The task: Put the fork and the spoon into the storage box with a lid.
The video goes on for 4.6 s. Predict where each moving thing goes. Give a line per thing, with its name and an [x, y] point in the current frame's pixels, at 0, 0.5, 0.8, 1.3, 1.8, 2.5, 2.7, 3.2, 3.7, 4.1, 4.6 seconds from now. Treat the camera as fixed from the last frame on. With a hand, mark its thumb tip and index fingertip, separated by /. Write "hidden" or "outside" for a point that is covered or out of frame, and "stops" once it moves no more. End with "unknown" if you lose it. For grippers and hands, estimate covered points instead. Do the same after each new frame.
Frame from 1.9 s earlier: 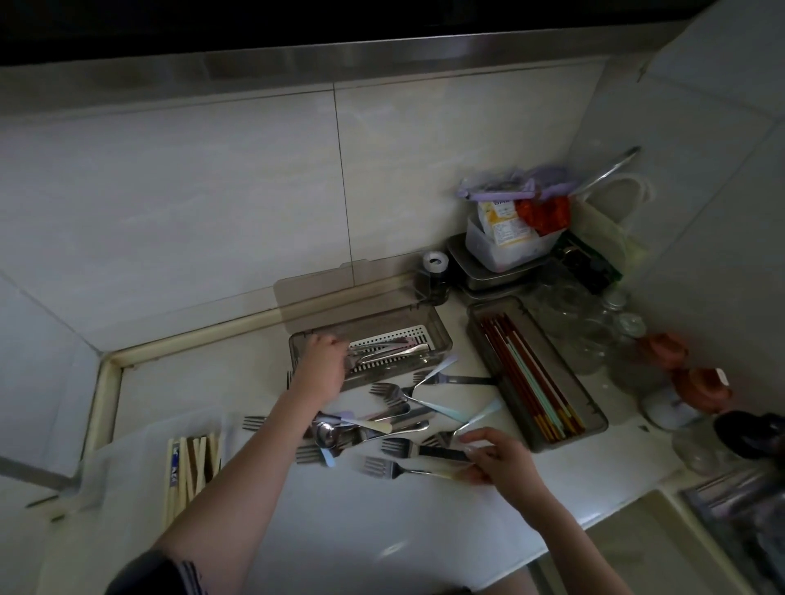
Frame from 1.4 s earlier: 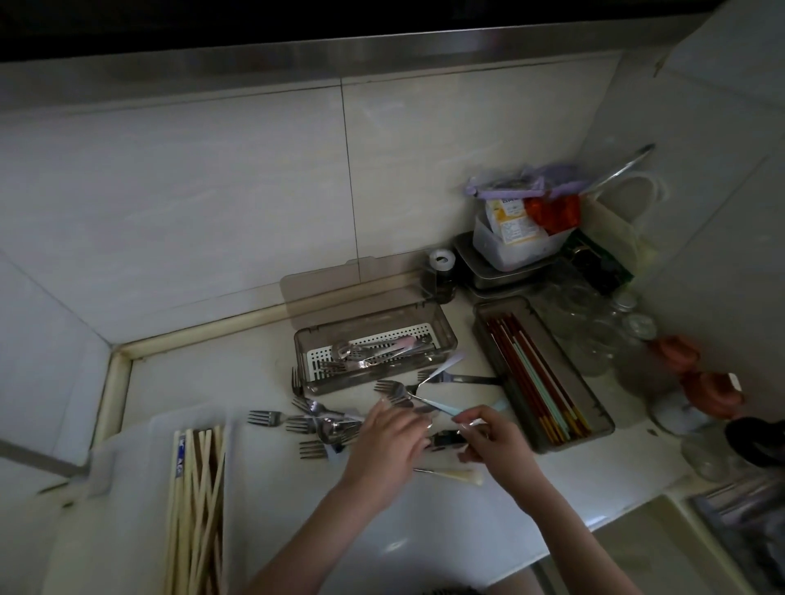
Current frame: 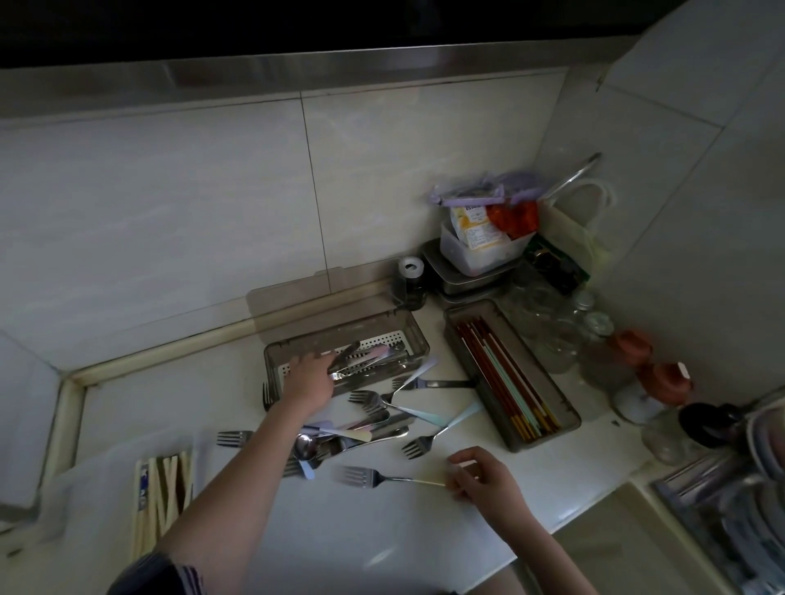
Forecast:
fork with pale yellow handle: [405, 480] [409, 484] [403, 484] [371, 414] [338, 370] hidden hidden hidden hidden hidden hidden
fork with light blue handle: [443, 429] [443, 429] [443, 429] [443, 429] [443, 429] [441, 453] [436, 467] [383, 429] [332, 362] [339, 366] hidden
left hand: [323, 373]/[334, 347] [347, 438]/[367, 418] [369, 467]/[379, 458] [350, 428]/[360, 413] [304, 372]/[333, 354] [314, 456]/[333, 444] [353, 481]/[365, 459] [323, 440]/[332, 447] [292, 364]/[296, 369] [278, 399]/[271, 380] [309, 467]/[315, 444]
right hand: [453, 470]/[449, 466] [429, 489]/[434, 472] [439, 473]/[433, 469] [439, 440]/[447, 412] [455, 462]/[447, 445] [442, 448]/[442, 437] [438, 456]/[437, 451] [436, 447]/[436, 422] [467, 458]/[469, 437] [433, 425]/[433, 399] [427, 420]/[426, 424]

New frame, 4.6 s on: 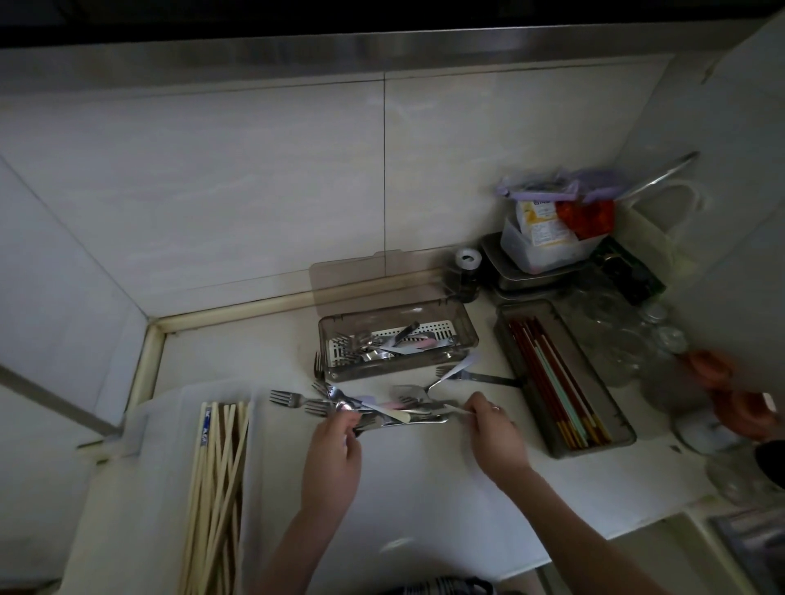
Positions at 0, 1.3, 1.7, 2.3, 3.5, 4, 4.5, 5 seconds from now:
fork with mint green handle: [442, 404] [396, 348] [396, 348] [396, 348] hidden hidden hidden hidden
steel spoon: [395, 422] [395, 422] hidden hidden [380, 421] [379, 416] [388, 410] [417, 344]
left hand: [350, 435]/[358, 414] [335, 390]/[339, 378] [348, 409]/[343, 413] [334, 398]/[338, 424] [365, 412]/[363, 417] [378, 420]/[369, 410] [367, 426]/[357, 436] [343, 438]/[344, 420]
right hand: [468, 411]/[467, 414] [443, 423]/[438, 397] [409, 442]/[397, 398] [399, 425]/[388, 425] [378, 429]/[361, 404] [386, 426]/[371, 414] [400, 417]/[391, 413] [452, 347]/[429, 331]

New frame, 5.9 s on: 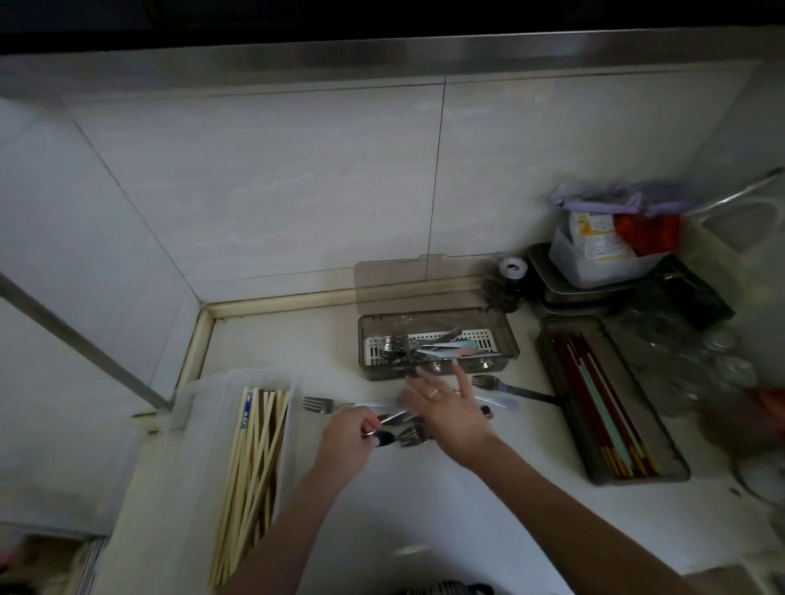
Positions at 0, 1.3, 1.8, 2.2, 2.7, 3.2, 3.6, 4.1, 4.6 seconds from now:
fork with cream yellow handle: [399, 417] [425, 365] [432, 348] [434, 351] hidden hidden hidden hidden hidden
fork with pink handle: [388, 421] [384, 416] [384, 416] [381, 427] [394, 448] [403, 441] [435, 342] [433, 349] [432, 350]
fork with lavender handle: [355, 405] [355, 405] [355, 405] [355, 405] [355, 405] [355, 405] [354, 404] [357, 414] [389, 420]
left hand: [374, 443]/[382, 430] [373, 382]/[373, 378] [369, 433]/[363, 428] [364, 445]/[367, 444] [371, 485]/[371, 489] [357, 440]/[359, 443] [341, 408]/[350, 402] [339, 416]/[343, 411] [380, 414]/[374, 411]
right hand: [436, 412]/[401, 382] [455, 372]/[435, 358] [470, 366]/[439, 335] [425, 424]/[390, 396] [408, 431]/[386, 412] [413, 438]/[397, 415] [469, 359]/[443, 332] [461, 362]/[435, 341] [410, 418]/[389, 406]

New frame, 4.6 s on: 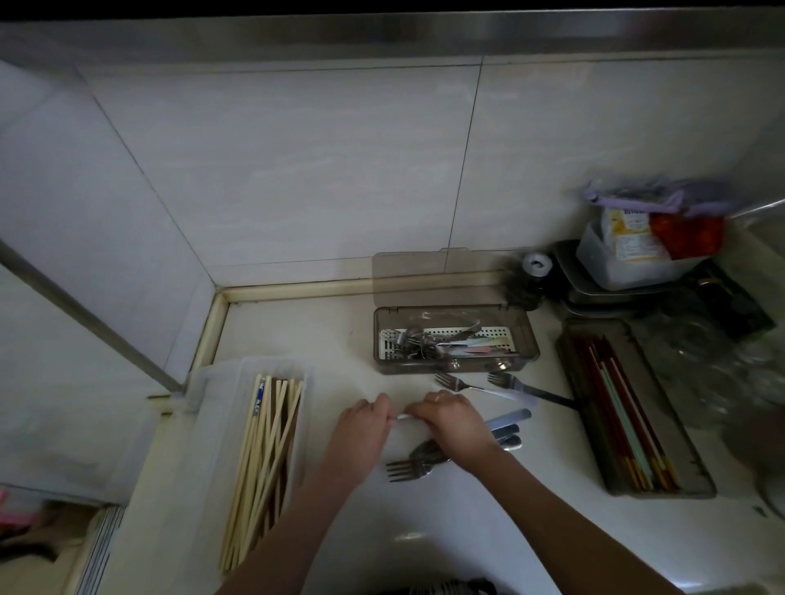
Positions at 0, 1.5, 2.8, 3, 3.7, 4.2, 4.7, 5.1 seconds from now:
fork with lavender handle: [402, 416] [460, 343] hidden hidden hidden hidden hidden hidden
steel fork with rounded handle: [454, 458] [446, 452] [437, 329] [453, 329] [453, 329] hidden hidden hidden
steel fork with flat handle: [473, 442] [473, 442] [473, 442] [473, 442] [482, 445] [474, 425] [472, 405] [443, 338]
steel table knife: [476, 429] [476, 429] [476, 429] [476, 429] [492, 443] [487, 460] [487, 460] [480, 454]
left hand: [393, 409]/[388, 406] [386, 445]/[389, 453] [389, 333]/[382, 321] [397, 351]/[401, 333] [431, 439]/[443, 416] [424, 434]/[432, 415] [450, 400]/[466, 390] [404, 342]/[422, 322]
right hand: [423, 415]/[403, 402] [478, 451]/[477, 443] [492, 459]/[491, 429] [495, 453]/[490, 442] [495, 445]/[502, 432] [509, 431]/[503, 425] [490, 426]/[488, 402] [494, 458]/[504, 451]

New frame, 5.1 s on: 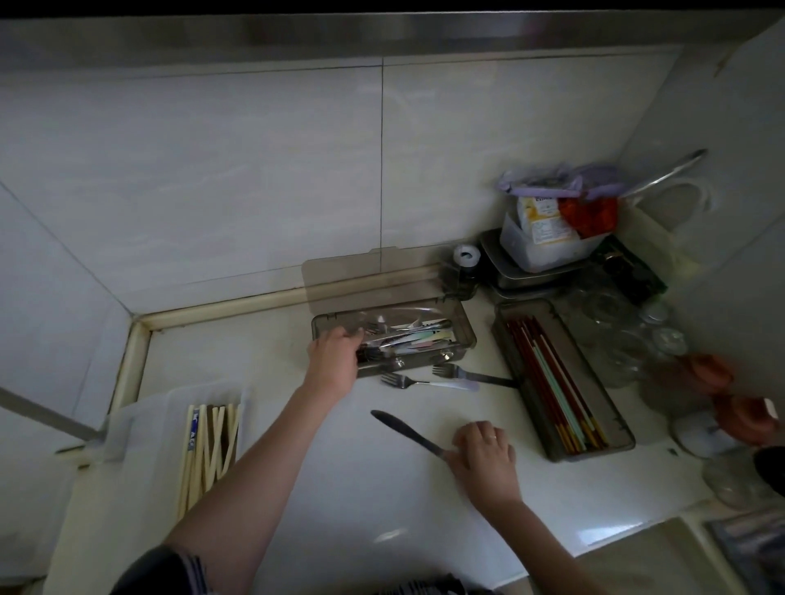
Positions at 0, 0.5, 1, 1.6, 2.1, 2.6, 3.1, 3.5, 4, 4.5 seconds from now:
smoky lidded cutlery box with white drain tray: [394, 336] [394, 336] [382, 351] [374, 363] stops
steel fork with flat handle: [383, 339] [385, 342] [372, 358] [365, 370] hidden hidden hidden hidden hidden hidden
steel table knife: [432, 447] [430, 450] [429, 447] [401, 417] [352, 367] [361, 367] stops
steel fork with flat handle: [475, 377] [475, 377] [475, 377] [475, 377] [475, 377] [478, 396] [446, 419] [436, 410] [367, 358] [383, 359]
fork with lavender handle: [429, 383] [429, 383] [429, 383] [429, 383] [429, 383] [429, 383] [429, 383] [431, 407] [432, 422] [433, 442]
left hand: [345, 348]/[362, 324] [354, 356]/[365, 351] [350, 380]/[354, 376] [387, 419]/[387, 418] [330, 367]/[340, 366] [307, 365]/[319, 338] [380, 390]/[397, 374] [392, 408]/[400, 408] [333, 341]/[338, 345] [339, 370]/[345, 359]
right hand: [445, 448]/[454, 440] [440, 461]/[455, 466] [456, 463]/[454, 460] [429, 434]/[421, 419] [463, 413]/[464, 380] [476, 403]/[466, 385] [441, 421]/[441, 422] [424, 410]/[416, 397] [438, 435]/[442, 405] [447, 446]/[446, 435]

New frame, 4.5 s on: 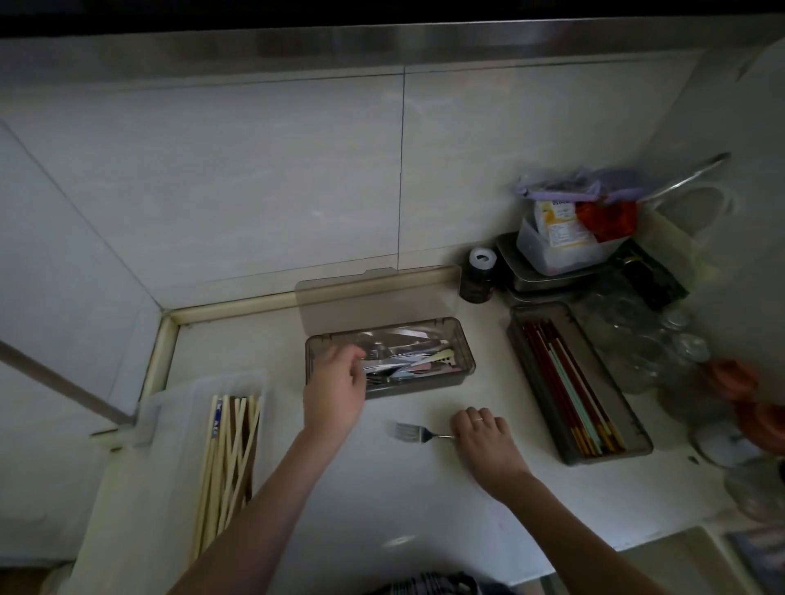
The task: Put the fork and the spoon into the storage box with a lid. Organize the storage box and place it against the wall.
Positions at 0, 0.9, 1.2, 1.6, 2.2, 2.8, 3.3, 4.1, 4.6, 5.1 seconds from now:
smoky lidded cutlery box with white drain tray: [390, 359] [390, 359] [390, 359] [391, 360] [404, 398] [403, 399] [403, 400] [412, 393] stops
fork with lavender handle: [446, 437] [402, 358] [393, 352] [395, 354] hidden hidden hidden hidden hidden hidden
left hand: [356, 365]/[362, 355] [348, 350]/[354, 353] [343, 348]/[338, 343] [361, 403]/[359, 389] [381, 441]/[370, 441] [322, 327]/[316, 320] [343, 431]/[333, 397] [343, 430]/[340, 399] [348, 424]/[344, 390] [284, 433]/[284, 423]
right hand: [460, 445]/[459, 434] [479, 411]/[469, 379] [481, 420]/[462, 386] [444, 391]/[431, 360] [447, 428]/[450, 421] [468, 331]/[484, 307] [489, 401]/[480, 376] [642, 384]/[671, 339] [546, 404]/[553, 369] [397, 399]/[394, 358]

